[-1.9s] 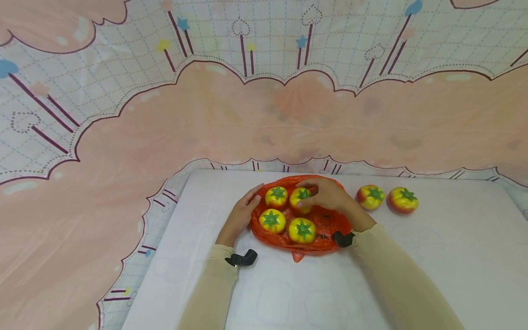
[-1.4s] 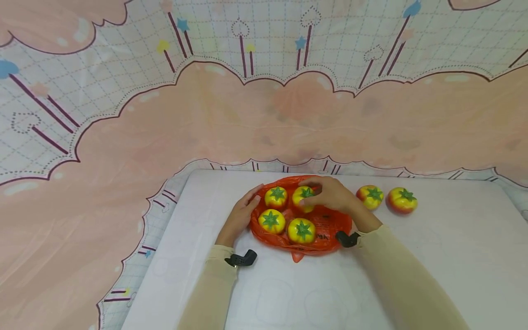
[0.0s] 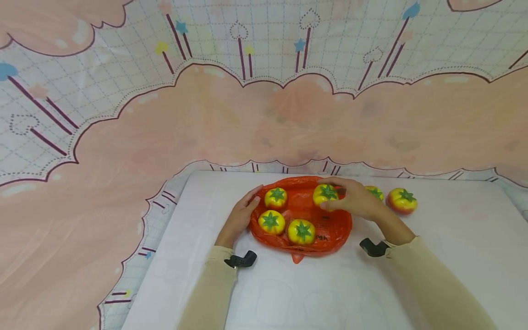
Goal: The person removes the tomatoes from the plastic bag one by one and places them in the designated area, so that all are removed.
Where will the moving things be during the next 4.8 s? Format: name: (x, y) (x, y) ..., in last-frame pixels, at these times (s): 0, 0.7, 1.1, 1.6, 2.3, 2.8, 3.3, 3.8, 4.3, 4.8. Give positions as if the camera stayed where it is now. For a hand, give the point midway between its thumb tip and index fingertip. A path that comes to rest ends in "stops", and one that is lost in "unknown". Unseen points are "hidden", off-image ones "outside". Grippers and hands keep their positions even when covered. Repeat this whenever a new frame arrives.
yellow-red tomato with green top: (326, 196) (342, 194) (357, 194) (372, 195) (395, 195) (412, 193) (429, 194) (439, 196) (443, 199) (438, 200)
right hand: (313, 195) (331, 193) (346, 189) (363, 190) (389, 185) (405, 184) (423, 183) (437, 183) (441, 187) (437, 191)

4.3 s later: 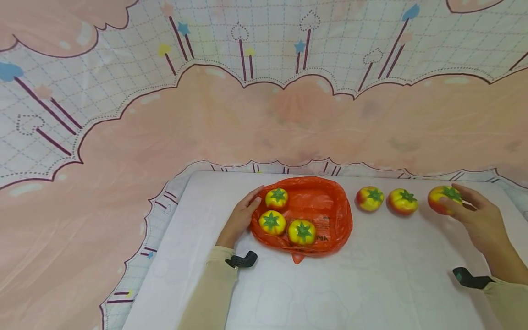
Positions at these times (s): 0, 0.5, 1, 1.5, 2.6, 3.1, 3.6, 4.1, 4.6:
yellow-red tomato with green top: (444, 200) (439, 201) (435, 203) (433, 205) (432, 205) (434, 206) stops
right hand: (442, 188) (437, 192) (433, 193) (433, 196) (431, 198) (433, 196) (441, 193) (447, 184) (428, 175)

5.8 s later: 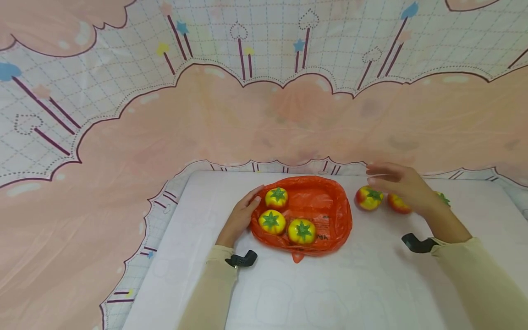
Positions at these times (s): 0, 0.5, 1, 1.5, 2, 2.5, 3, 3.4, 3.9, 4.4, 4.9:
right hand: (361, 174) (338, 183) (320, 191) (306, 198) (297, 204) (289, 216) (287, 221) (288, 224) stops

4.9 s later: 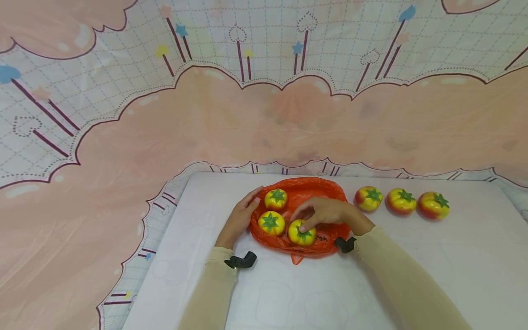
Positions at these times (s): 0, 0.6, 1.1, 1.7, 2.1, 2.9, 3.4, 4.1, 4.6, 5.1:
yellow-red tomato with green top: (302, 233) (306, 231) (312, 228) (326, 224) (335, 224) (358, 227) (372, 232) (378, 232) stops
right hand: (290, 226) (293, 224) (299, 221) (313, 216) (323, 216) (347, 218) (362, 221) (370, 222) stops

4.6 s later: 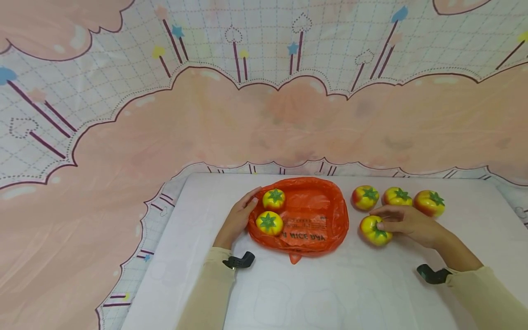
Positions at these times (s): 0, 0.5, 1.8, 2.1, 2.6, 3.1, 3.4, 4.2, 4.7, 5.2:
right hand: (368, 220) (369, 218) (371, 216) (375, 214) (375, 203) (351, 195) (337, 193) (309, 191) (298, 194) (285, 195)

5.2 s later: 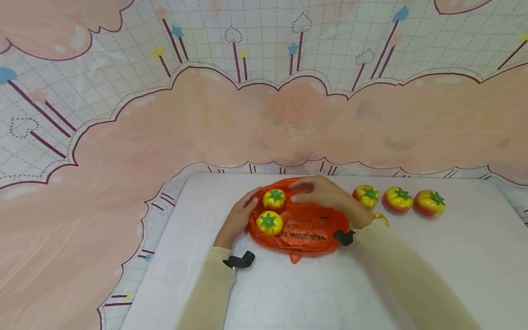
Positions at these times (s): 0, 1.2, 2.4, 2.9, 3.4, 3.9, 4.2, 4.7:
yellow-red tomato with green top: (274, 199) (274, 199) (274, 200) (275, 200) (278, 198) (285, 194) (291, 192) (305, 190)
right hand: (285, 195) (270, 191) (265, 197) (266, 198) (269, 197) (276, 193) (281, 192) (296, 189)

